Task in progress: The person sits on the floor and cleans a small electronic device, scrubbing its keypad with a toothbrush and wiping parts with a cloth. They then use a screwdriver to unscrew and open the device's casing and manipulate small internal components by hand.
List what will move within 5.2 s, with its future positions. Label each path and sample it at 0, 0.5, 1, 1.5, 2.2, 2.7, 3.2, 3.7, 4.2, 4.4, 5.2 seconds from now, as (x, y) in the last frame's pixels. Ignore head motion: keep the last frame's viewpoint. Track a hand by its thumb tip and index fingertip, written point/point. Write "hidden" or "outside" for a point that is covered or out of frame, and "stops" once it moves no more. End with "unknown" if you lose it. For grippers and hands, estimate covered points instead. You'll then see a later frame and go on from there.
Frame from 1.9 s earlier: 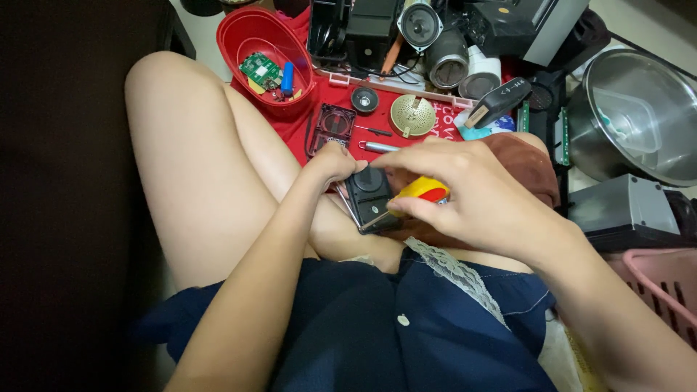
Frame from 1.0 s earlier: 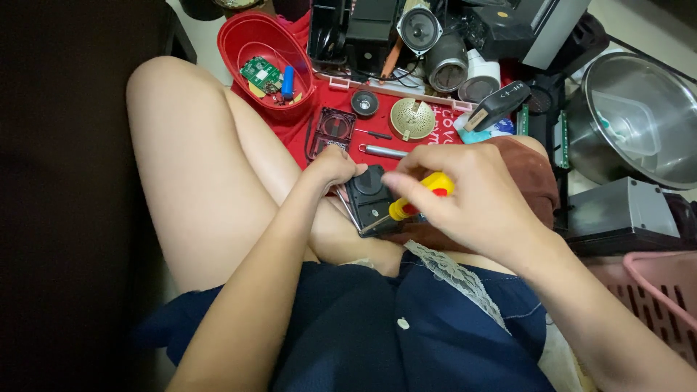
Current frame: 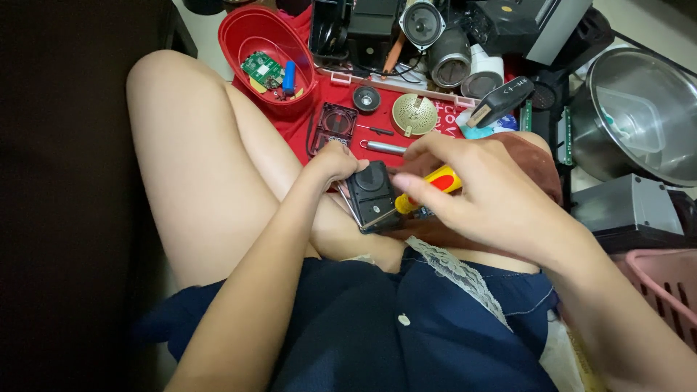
yellow and red screwdriver: (412, 199) (409, 197) (409, 195) (410, 193) (412, 191) (411, 194) (416, 181) (427, 181) (433, 183) (431, 185) (426, 191)
left hand: (365, 164)/(354, 172) (365, 164)/(353, 172) (364, 164)/(353, 172) (363, 164)/(354, 173) (364, 166)/(353, 173) (364, 165)/(353, 173) (363, 163)/(351, 168) (349, 189)/(353, 176) (341, 231)/(353, 229) (351, 240)/(356, 228) (357, 180)/(342, 175)
right hand: (403, 183)/(411, 168) (398, 193)/(395, 171) (418, 207)/(417, 186) (425, 209)/(406, 182) (411, 197)/(412, 175) (418, 203)/(418, 169) (402, 170)/(415, 159) (423, 153)/(430, 154) (441, 138)/(449, 148) (437, 145)/(446, 148) (426, 192)/(445, 176)

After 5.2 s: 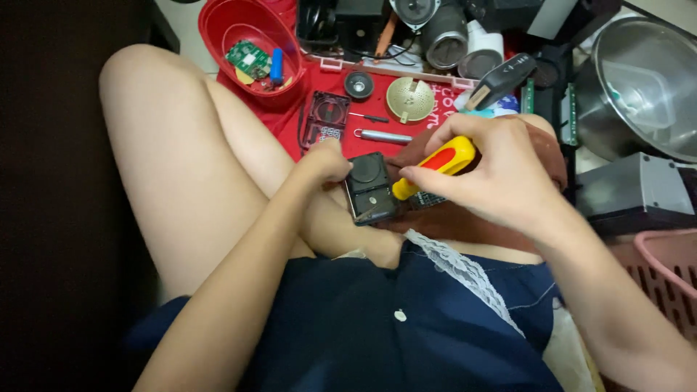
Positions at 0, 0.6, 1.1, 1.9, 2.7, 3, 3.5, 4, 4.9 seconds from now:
yellow and red screwdriver: (417, 179) (424, 186) (428, 158) (407, 112) (420, 124) (413, 115) (415, 117) (416, 119) (410, 117)
black radio back casing: (370, 189) (382, 183) (386, 166) (379, 141) (377, 144) stops
silver telescopic antenna: (350, 197) (358, 187) (362, 173) (357, 148) (357, 150) stops
left hand: (349, 168)/(334, 163) (357, 159)/(354, 162) (369, 142)/(360, 153) (364, 117)/(358, 128) (360, 121)/(355, 132) (359, 122)/(352, 132) stops
right hand: (416, 179)/(437, 161) (419, 179)/(435, 171) (424, 144)/(445, 139) (438, 127)/(415, 87) (415, 98)/(453, 106) (425, 131)/(415, 98) (432, 128)/(420, 93) (423, 134)/(422, 105) (424, 125)/(418, 83)

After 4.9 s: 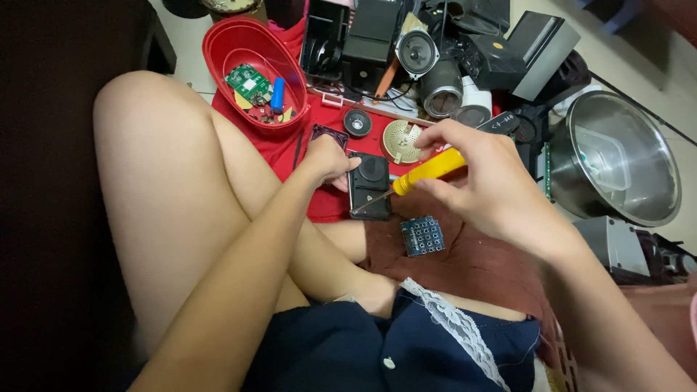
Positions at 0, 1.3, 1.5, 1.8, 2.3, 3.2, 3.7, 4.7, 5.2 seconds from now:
yellow and red screwdriver: (413, 180) (459, 187) (463, 159) (396, 147) (374, 157) stops
right hand: (426, 186)/(421, 148) (459, 195)/(467, 169) (472, 158)/(478, 154) (397, 148)/(410, 139) (385, 180)/(384, 158) (356, 219)/(361, 217) (357, 215)/(362, 217) (357, 214)/(362, 218) (362, 216)/(367, 222)

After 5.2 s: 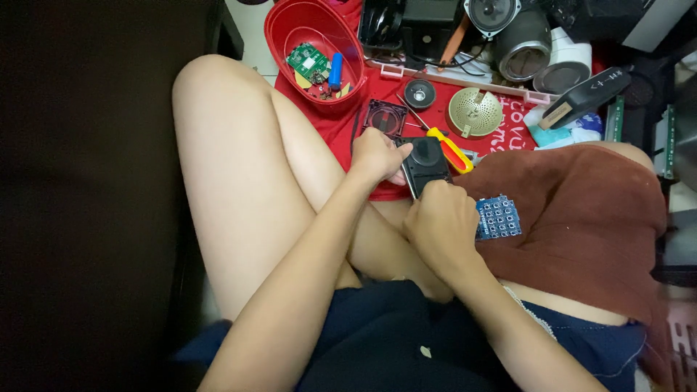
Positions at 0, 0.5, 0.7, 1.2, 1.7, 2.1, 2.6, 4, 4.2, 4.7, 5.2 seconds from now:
right hand: (423, 205)/(428, 211) (426, 209)/(424, 209) (426, 207)/(428, 209) (415, 203)/(418, 203) (419, 204)/(422, 205) (419, 202)/(421, 204) (434, 188)/(429, 192) (488, 123)/(486, 127) (484, 127)/(482, 129) (484, 126)/(482, 126) (433, 104)/(431, 105)

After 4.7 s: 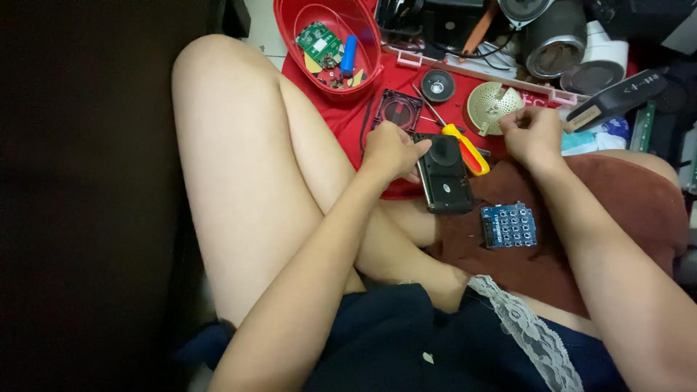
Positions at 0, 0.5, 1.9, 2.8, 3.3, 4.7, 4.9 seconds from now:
silver telescopic antenna: (424, 180) (420, 183) (423, 182) (424, 178) (422, 178) (423, 139) (440, 134)
left hand: (426, 144)/(416, 162) (425, 152)/(414, 161) (426, 146)/(417, 161) (428, 144)/(417, 158) (428, 127)/(419, 152) (431, 122)/(500, 126) (424, 121)/(487, 143)
right hand: (510, 124)/(507, 124) (456, 97)/(454, 99) (462, 142)/(475, 130) (429, 213)/(435, 215) (434, 207)/(439, 222) (450, 182)/(450, 192) (455, 184)/(457, 191)

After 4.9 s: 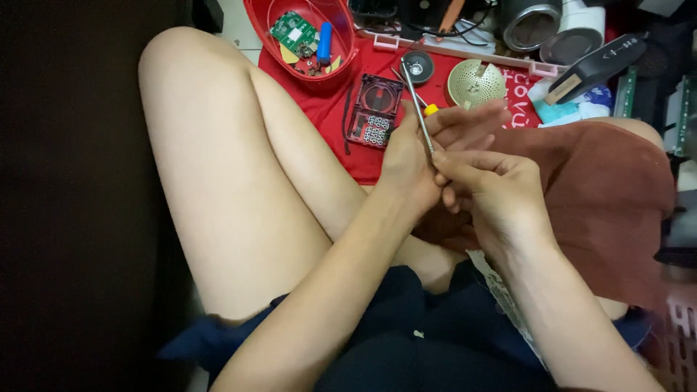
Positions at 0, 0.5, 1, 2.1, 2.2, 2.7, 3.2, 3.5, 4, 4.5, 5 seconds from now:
black radio back casing: hidden (394, 140) (394, 140) (394, 140) (398, 152) (467, 126) (476, 128) (471, 132) (424, 132) (392, 131) (366, 131)
silver telescopic antenna: (417, 107) (423, 111) (442, 108) (457, 130) (459, 131) (505, 126) (496, 133) (489, 135) (424, 120) (373, 109) hidden
left hand: (403, 98)/(464, 114) (399, 94)/(436, 124) (419, 86)/(444, 118) (394, 193)/(365, 154) (386, 180)/(367, 142) (379, 156)/(380, 154) (383, 165)/(383, 158) (393, 168)/(386, 154) (402, 147)/(403, 145) (363, 141)/(360, 139) (334, 118)/(337, 120)
right hand: (435, 155)/(439, 163) (450, 154)/(445, 155) (458, 146)/(448, 147) (423, 143)/(445, 150) (424, 164)/(451, 150) (464, 151)/(491, 140) (459, 152)/(481, 144) (459, 152)/(480, 145) (443, 108)/(450, 129) (382, 124)/(389, 120) (329, 113)/(333, 104)

